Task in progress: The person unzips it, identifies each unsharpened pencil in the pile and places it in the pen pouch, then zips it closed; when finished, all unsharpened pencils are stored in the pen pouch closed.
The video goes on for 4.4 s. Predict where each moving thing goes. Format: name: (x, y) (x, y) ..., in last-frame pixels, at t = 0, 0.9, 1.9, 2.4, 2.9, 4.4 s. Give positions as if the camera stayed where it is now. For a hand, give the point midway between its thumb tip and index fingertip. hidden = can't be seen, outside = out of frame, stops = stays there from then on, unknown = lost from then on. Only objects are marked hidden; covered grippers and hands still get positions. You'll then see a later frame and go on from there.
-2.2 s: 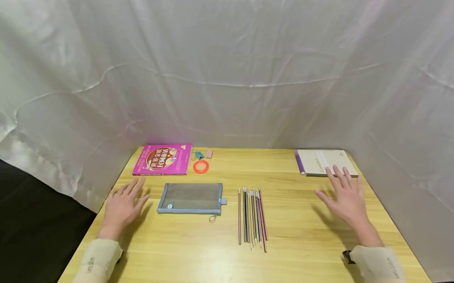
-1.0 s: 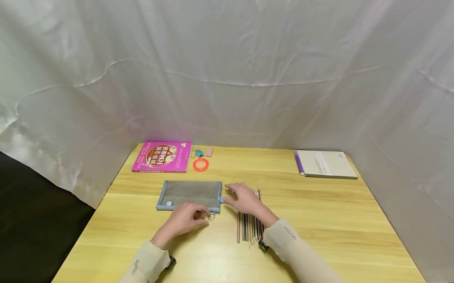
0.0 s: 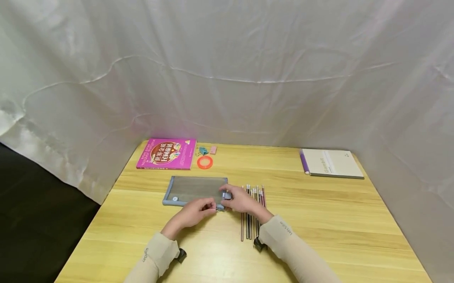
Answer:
left hand: (216, 212) (216, 212) (212, 211) (201, 211) (187, 210) (158, 209)

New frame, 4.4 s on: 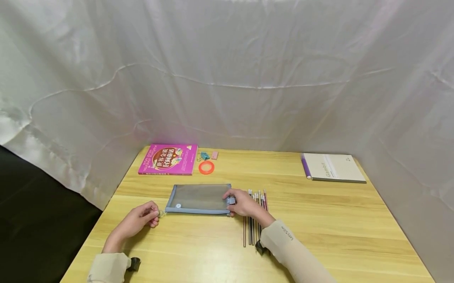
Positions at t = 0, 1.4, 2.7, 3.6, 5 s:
blue mesh pen pouch: (199, 199) (202, 198) (200, 203) (202, 206) (209, 211)
red unsharpened pencil: (267, 204) (267, 204) (267, 204) (267, 204) (267, 216)
left hand: (160, 213) (195, 206) (196, 208) (198, 209) (210, 208)
right hand: (226, 204) (226, 203) (226, 195) (270, 198) (269, 203)

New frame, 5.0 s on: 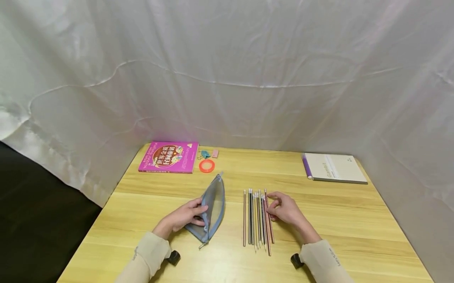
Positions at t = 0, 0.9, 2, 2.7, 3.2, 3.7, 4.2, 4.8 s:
red unsharpened pencil: (270, 216) (270, 216) (259, 207) (236, 199) (229, 199) (224, 200) (220, 203) (219, 203)
left hand: (210, 206) (211, 209) (212, 208) (213, 206) (212, 207) (213, 202) (214, 201) (217, 200)
right hand: (269, 203) (270, 202) (263, 191) (243, 182) (239, 183) (235, 185) (229, 187) (225, 189)

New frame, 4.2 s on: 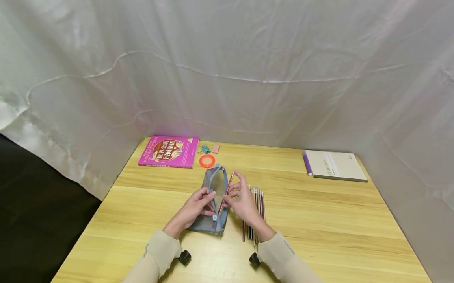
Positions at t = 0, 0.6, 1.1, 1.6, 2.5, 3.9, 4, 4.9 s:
red unsharpened pencil: (265, 222) (265, 222) (265, 222) (265, 222) (265, 222) (268, 220) (268, 220) (264, 207)
right hand: (230, 183) (226, 184) (227, 185) (228, 187) (268, 194) (269, 200) (269, 199) (270, 186)

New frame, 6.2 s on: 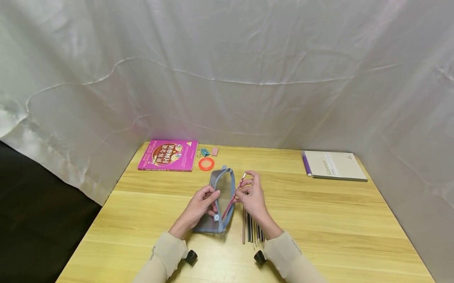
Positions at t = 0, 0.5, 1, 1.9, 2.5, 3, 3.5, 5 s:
red unsharpened pencil: (233, 198) (229, 198) (227, 199) (220, 205) hidden hidden hidden hidden
right hand: (242, 182) (234, 183) (233, 183) (251, 184) (262, 200) (259, 203) (263, 204) (257, 201)

